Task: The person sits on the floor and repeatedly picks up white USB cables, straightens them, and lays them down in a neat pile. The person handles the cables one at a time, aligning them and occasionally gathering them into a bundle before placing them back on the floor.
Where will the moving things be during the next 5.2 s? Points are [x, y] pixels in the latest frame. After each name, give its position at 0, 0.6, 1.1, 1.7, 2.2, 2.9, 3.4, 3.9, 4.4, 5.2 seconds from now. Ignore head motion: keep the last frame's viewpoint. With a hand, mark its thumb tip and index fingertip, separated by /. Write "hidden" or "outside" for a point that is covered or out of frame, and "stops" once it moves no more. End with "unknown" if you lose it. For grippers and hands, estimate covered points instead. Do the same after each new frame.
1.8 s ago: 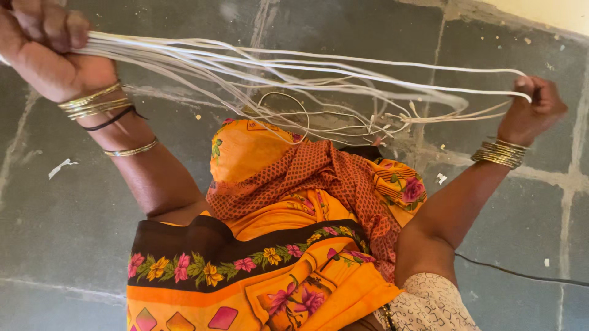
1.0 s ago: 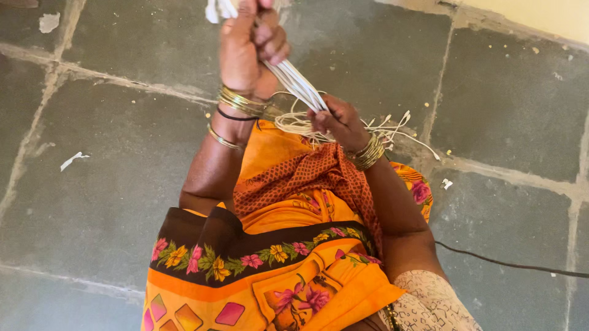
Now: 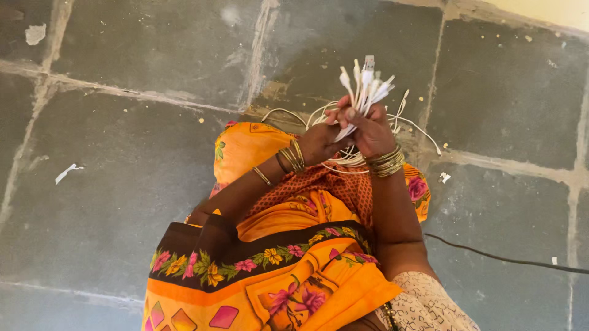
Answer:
bundle of white USB cables: [354, 124] [344, 126] [346, 135] [346, 137] [339, 133] [360, 130] [363, 127] [353, 140] [344, 139] [345, 133]
left hand: [351, 144]/[351, 137] [342, 135]/[348, 114] [351, 140]/[351, 132] [352, 146]/[351, 128] [347, 130]/[344, 119] [352, 146]/[355, 133] [353, 151]/[357, 138] [359, 153]/[360, 142] [355, 149]/[354, 134] [354, 134]/[348, 121]
right hand: [351, 110]/[340, 103] [324, 138]/[321, 121] [384, 108]/[350, 86] [359, 121]/[335, 97] [363, 139]/[362, 90] [335, 136]/[341, 117] [352, 131]/[354, 111] [383, 134]/[346, 118] [376, 142]/[340, 104] [351, 126]/[359, 125]

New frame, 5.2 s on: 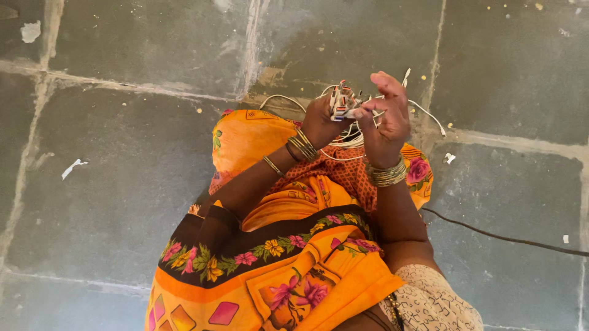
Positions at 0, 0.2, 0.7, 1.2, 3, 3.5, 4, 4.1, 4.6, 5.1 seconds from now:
bundle of white USB cables: [347, 115] [349, 117] [345, 117] [347, 116] [303, 77] [292, 100] [288, 75] stops
left hand: [356, 115]/[350, 102] [359, 118]/[352, 103] [355, 126]/[350, 113] [356, 118]/[353, 104] [106, 22]/[102, 31] [124, 61]/[115, 53] [251, 91]/[238, 69] [277, 109]/[268, 91] [288, 108]/[282, 98] [287, 106]/[281, 97]
right hand: [351, 108]/[360, 106] [371, 108]/[367, 81] [358, 121]/[341, 74] [364, 128]/[367, 70] unknown

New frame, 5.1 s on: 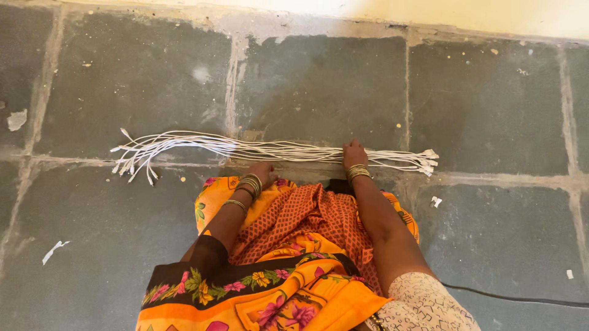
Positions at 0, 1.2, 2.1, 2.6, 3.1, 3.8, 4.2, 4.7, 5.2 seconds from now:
white USB cable: hidden [301, 166] [265, 158] [287, 161] [267, 115] [297, 103] [291, 101] stops
left hand: [278, 177]/[272, 170] [303, 167]/[301, 158] [103, 171]/[104, 170] [145, 124]/[149, 125] [211, 114]/[212, 115] [277, 155]/[278, 158] [277, 150]/[281, 155] [280, 149]/[282, 153] [281, 144]/[284, 148]
right hand: [347, 152]/[345, 149] [311, 163]/[311, 159] [461, 147]/[455, 148] [440, 142]/[438, 136] [398, 133]/[401, 123] [453, 96]/[467, 100] [361, 140]/[357, 136] [344, 152]/[343, 151] [315, 166]/[311, 164]

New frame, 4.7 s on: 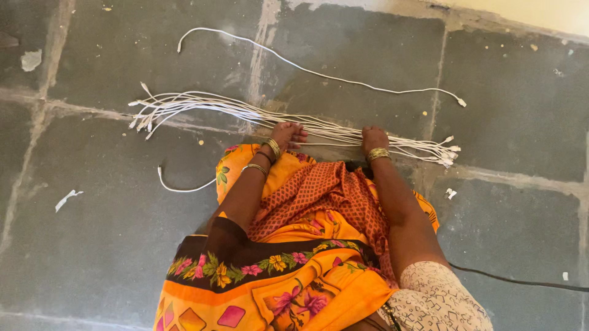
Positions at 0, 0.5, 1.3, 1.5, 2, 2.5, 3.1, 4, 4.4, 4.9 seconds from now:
white USB cable: [311, 144] [309, 141] [318, 135] [320, 124] [302, 103] [290, 103] [316, 125] [322, 37] [339, 43] [330, 49]
left hand: [301, 125]/[301, 129] [302, 120]/[303, 124] [312, 137]/[313, 136] [293, 120]/[294, 123] [274, 115]/[269, 107] [318, 141]/[318, 140] [162, 121]/[162, 121] [181, 17]/[148, 10] [297, 131]/[295, 128] [293, 128]/[293, 129]
right hand: [365, 136]/[364, 134] [333, 147]/[329, 144] [326, 138]/[326, 135] [352, 131]/[351, 131] [407, 126]/[410, 129] [337, 136]/[333, 130] [503, 141]/[503, 138] [470, 126]/[474, 121] [451, 106]/[450, 103] [428, 112]/[429, 108]

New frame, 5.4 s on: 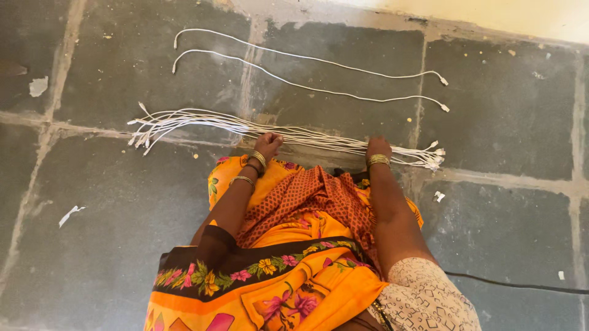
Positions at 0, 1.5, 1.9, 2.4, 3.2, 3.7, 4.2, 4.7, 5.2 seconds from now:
white USB cable: hidden [298, 129] [303, 127] [289, 163] [324, 59] [311, 59] stops
left hand: [282, 136]/[282, 138] [268, 129]/[265, 129] [209, 122]/[204, 124] [121, 155]/[119, 159] [167, 70]/[168, 66] [258, 140]/[259, 138] [266, 135]/[269, 137] [269, 130]/[272, 133] [269, 128]/[272, 132]
right hand: [372, 142]/[372, 141] [359, 135]/[361, 134] [449, 138]/[448, 138] [466, 181]/[468, 184] [467, 91]/[471, 89] [410, 116]/[407, 113] [375, 149]/[375, 148] [373, 155]/[375, 152] [377, 155]/[379, 150]

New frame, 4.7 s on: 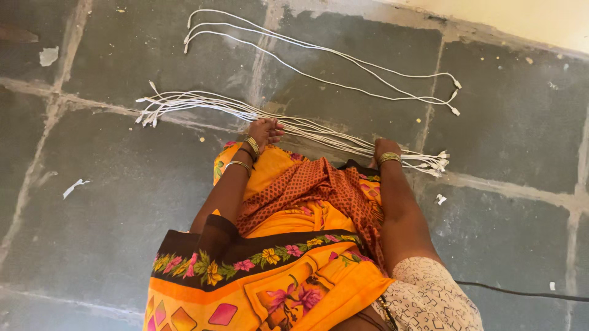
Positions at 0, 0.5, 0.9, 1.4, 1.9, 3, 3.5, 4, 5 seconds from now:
white USB cable: hidden hidden [307, 124] [312, 125] [306, 119] [322, 44] [312, 29] stops
left hand: [274, 118]/[276, 122] [274, 117]/[276, 121] [281, 120]/[280, 117] [308, 125]/[303, 125] [249, 109]/[245, 109] outside [238, 95]/[242, 94] [271, 111]/[271, 114] [264, 96]/[262, 97]
right hand: [376, 151]/[379, 149] [381, 151]/[382, 147] [379, 124]/[381, 124] [352, 137]/[352, 133] [469, 138]/[466, 149] [513, 88]/[529, 76] [370, 133]/[369, 131] [370, 130]/[371, 131] [372, 134]/[374, 133]

